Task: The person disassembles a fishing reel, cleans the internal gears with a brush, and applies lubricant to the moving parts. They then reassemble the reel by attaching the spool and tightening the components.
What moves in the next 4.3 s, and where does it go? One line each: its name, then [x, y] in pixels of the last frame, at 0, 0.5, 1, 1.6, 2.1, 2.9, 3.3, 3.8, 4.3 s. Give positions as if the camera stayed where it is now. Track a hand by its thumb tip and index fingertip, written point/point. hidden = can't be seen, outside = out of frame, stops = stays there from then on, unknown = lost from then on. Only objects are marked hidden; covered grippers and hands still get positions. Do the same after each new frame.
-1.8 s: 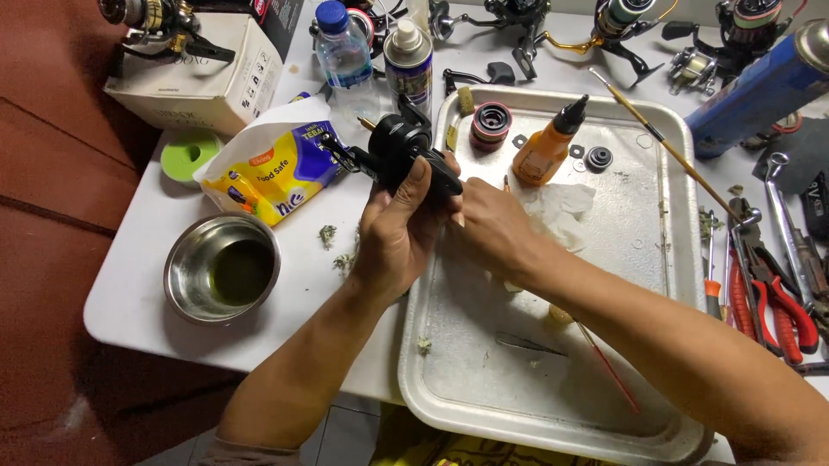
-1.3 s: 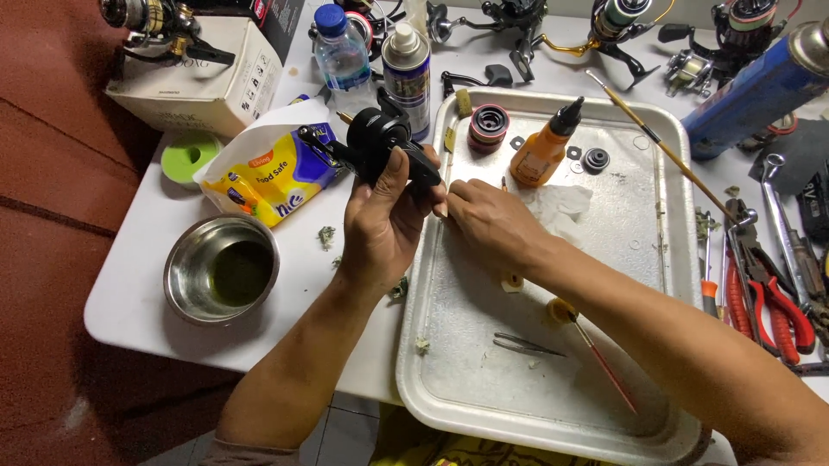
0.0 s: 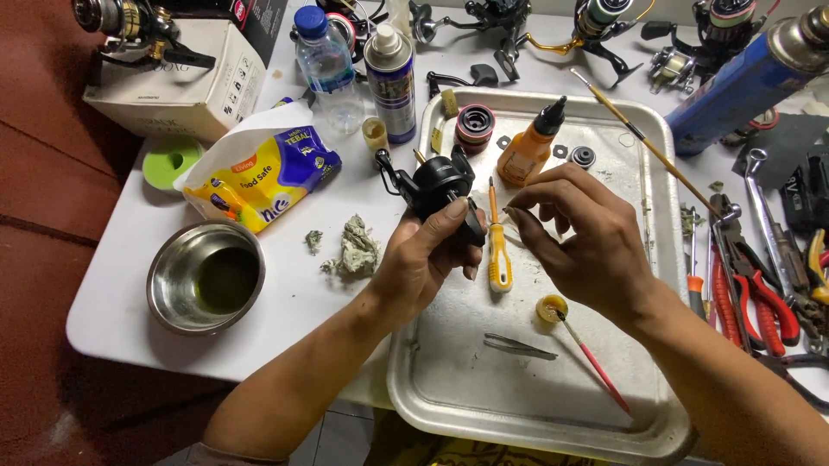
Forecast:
black spinning fishing reel: [438, 189] [439, 190] [439, 190] [453, 195] [401, 163] [420, 173] [433, 184] [444, 189] [458, 195]
tiny screw: [506, 210] [516, 223] [494, 248] [471, 275] [471, 275] [487, 249] [497, 233] [494, 240] [504, 245]
left hand: [461, 205]/[469, 211] [464, 199]/[475, 213] [461, 199]/[476, 214] [474, 231]/[473, 215] [437, 181]/[442, 185] [459, 198]/[455, 192] [478, 226]/[445, 179] [483, 231]/[457, 187] [491, 235]/[491, 226]
right hand: [519, 207]/[517, 203] [530, 222]/[527, 219] [499, 252]/[498, 219] [505, 237]/[510, 224] [485, 278]/[483, 268] [488, 267]/[489, 262] [501, 240]/[509, 224] [495, 246]/[507, 228] [511, 250]/[510, 238]

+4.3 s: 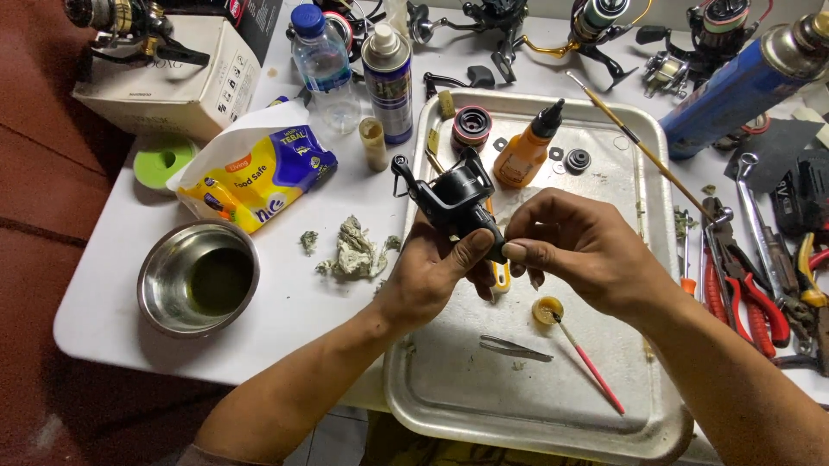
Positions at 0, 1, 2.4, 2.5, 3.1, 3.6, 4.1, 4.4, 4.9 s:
black spinning fishing reel: [457, 198] [472, 207] [425, 174] [424, 173] [432, 178] [433, 179] [434, 193] [430, 195] [435, 201]
yellow-handled screwdriver: [499, 269] hidden [527, 249] [555, 248] [654, 274] [641, 275] [654, 305] [633, 303] [622, 291]
left hand: [490, 239]/[490, 230] [510, 261]/[515, 234] [456, 227]/[460, 192] [457, 226]/[465, 200] [470, 236]/[472, 192] [475, 241]/[470, 187] [486, 254]/[422, 148] [486, 249]/[415, 147] [489, 248]/[474, 196]
right hand: [510, 254]/[509, 242] [521, 255]/[520, 235] [521, 271]/[550, 263] [574, 275]/[586, 246] [643, 282]/[646, 238] [638, 283]/[634, 244] [650, 323]/[641, 281] [622, 334]/[648, 307] [613, 301]/[631, 292]

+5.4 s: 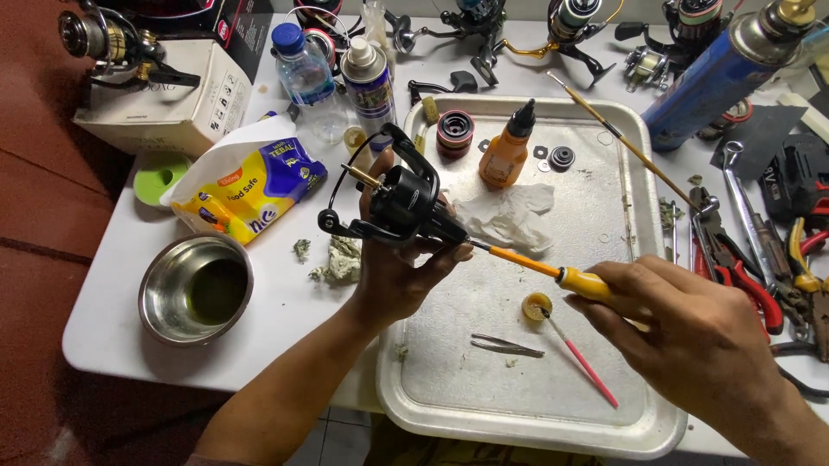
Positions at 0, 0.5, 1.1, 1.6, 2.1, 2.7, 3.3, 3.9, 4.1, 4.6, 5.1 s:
black spinning fishing reel: [404, 202] [411, 214] [421, 210] [433, 208] [435, 208] [447, 214] [445, 217] [448, 214] stops
yellow-handled screwdriver: [579, 281] [584, 278] [572, 265] [572, 267] [569, 266] [572, 277] [571, 276] [580, 284] [572, 273] [569, 277] [581, 282]
left hand: [465, 253]/[389, 160] [467, 251]/[392, 167] [467, 245]/[399, 162] [475, 245]/[433, 177] [478, 248]/[424, 170] [484, 256]/[432, 176] [486, 258]/[433, 175] [486, 260]/[435, 180] [490, 256]/[431, 167] [484, 252]/[425, 162] [488, 253]/[433, 164]
right hand: [580, 307]/[594, 279] [586, 303]/[601, 278] [552, 289]/[560, 235] [561, 286]/[588, 260] [556, 282]/[575, 271] [545, 304]/[556, 251] [551, 293]/[567, 274] [541, 314]/[558, 258] [556, 291]/[575, 278] [565, 273]/[558, 272] [544, 295]/[556, 250]

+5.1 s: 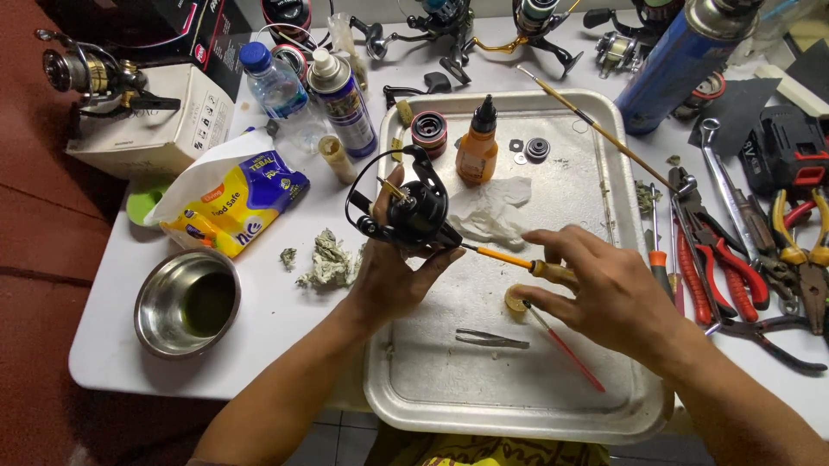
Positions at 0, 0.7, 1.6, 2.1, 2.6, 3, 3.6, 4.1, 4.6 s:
black spinning fishing reel: [416, 212] [421, 218] [420, 217] [420, 214] [418, 213] [419, 217] [422, 219] [427, 228] [418, 224]
yellow-handled screwdriver: [548, 271] [537, 267] [534, 267] [541, 269] [543, 281] [542, 297] [535, 288] [525, 293] [570, 240]
left hand: [456, 249]/[394, 167] [462, 255]/[402, 167] [459, 255]/[403, 170] [457, 252]/[397, 165] [457, 255]/[402, 170] [456, 259]/[404, 172] [462, 263]/[415, 185] [464, 268]/[417, 188] [444, 249]/[429, 190]
right hand: [514, 286]/[521, 241] [528, 263]/[525, 261] [535, 265]/[530, 263] [523, 272]/[520, 254] [519, 298]/[529, 268] [514, 323]/[509, 275] [520, 304]/[508, 271] [516, 304]/[508, 297] [557, 249]/[555, 225]

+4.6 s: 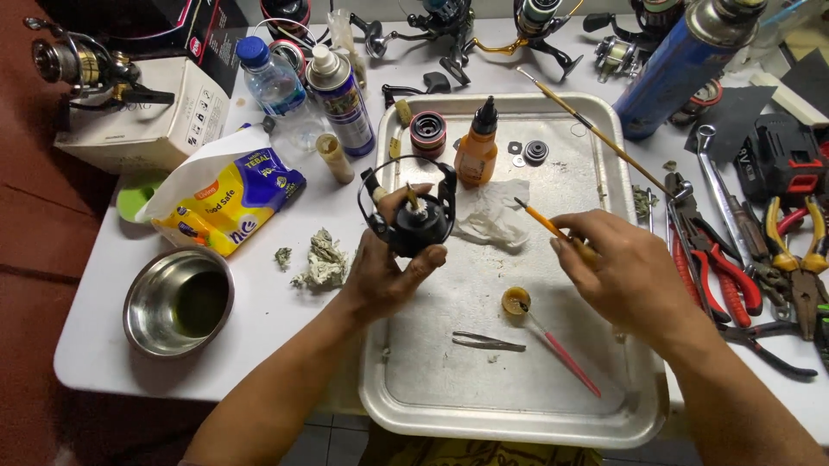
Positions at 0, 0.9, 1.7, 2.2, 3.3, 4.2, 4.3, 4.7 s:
black spinning fishing reel: [417, 223] [462, 281] [427, 231] [402, 216] [419, 227] [442, 243] [443, 247] [459, 269]
yellow-handled screwdriver: [570, 241] [517, 259] stops
small red-handled brush: [560, 349] [560, 349] [560, 349] [560, 349] [582, 292] [533, 285] [540, 285] [593, 309]
left hand: [443, 249]/[428, 188] [468, 318]/[463, 252] [441, 263]/[427, 211] [413, 244]/[401, 200] [431, 256]/[421, 211] [451, 274]/[442, 225] [455, 279]/[443, 225] [475, 310]/[465, 244]
right hand: [555, 250]/[553, 226] [525, 299]/[501, 247] [567, 207]/[576, 192] [538, 339]/[561, 318] [575, 277]/[545, 278] [522, 295]/[509, 290] [529, 291]/[515, 289] [551, 305]/[548, 295]

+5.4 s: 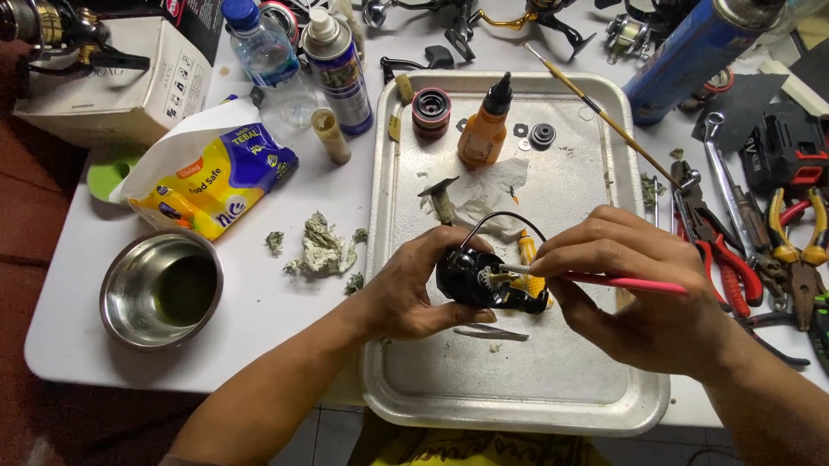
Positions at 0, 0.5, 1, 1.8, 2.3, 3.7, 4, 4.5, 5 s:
black spinning fishing reel: [471, 276] [470, 275] [477, 285] [461, 254] [449, 232] [470, 266] [469, 271] [479, 293] [465, 266]
small red-handled brush: [593, 278] [587, 312] [592, 269] [632, 312] [550, 286] [599, 274] [600, 288] [586, 250] [579, 308]
left hand: [487, 320]/[485, 248] [486, 315]/[484, 250] [489, 323]/[491, 257] [478, 292]/[469, 229] [466, 263]/[452, 211] [482, 309]/[474, 241] [484, 314]/[477, 245] [488, 329]/[491, 269] [496, 299]/[475, 239]
right hand: [548, 275]/[537, 271] [549, 309]/[529, 303] [545, 279]/[529, 275] [583, 307]/[586, 293] [530, 296]/[538, 287] [557, 270]/[553, 257] [555, 282]/[544, 275] [556, 268]/[535, 269] [551, 281]/[536, 268]

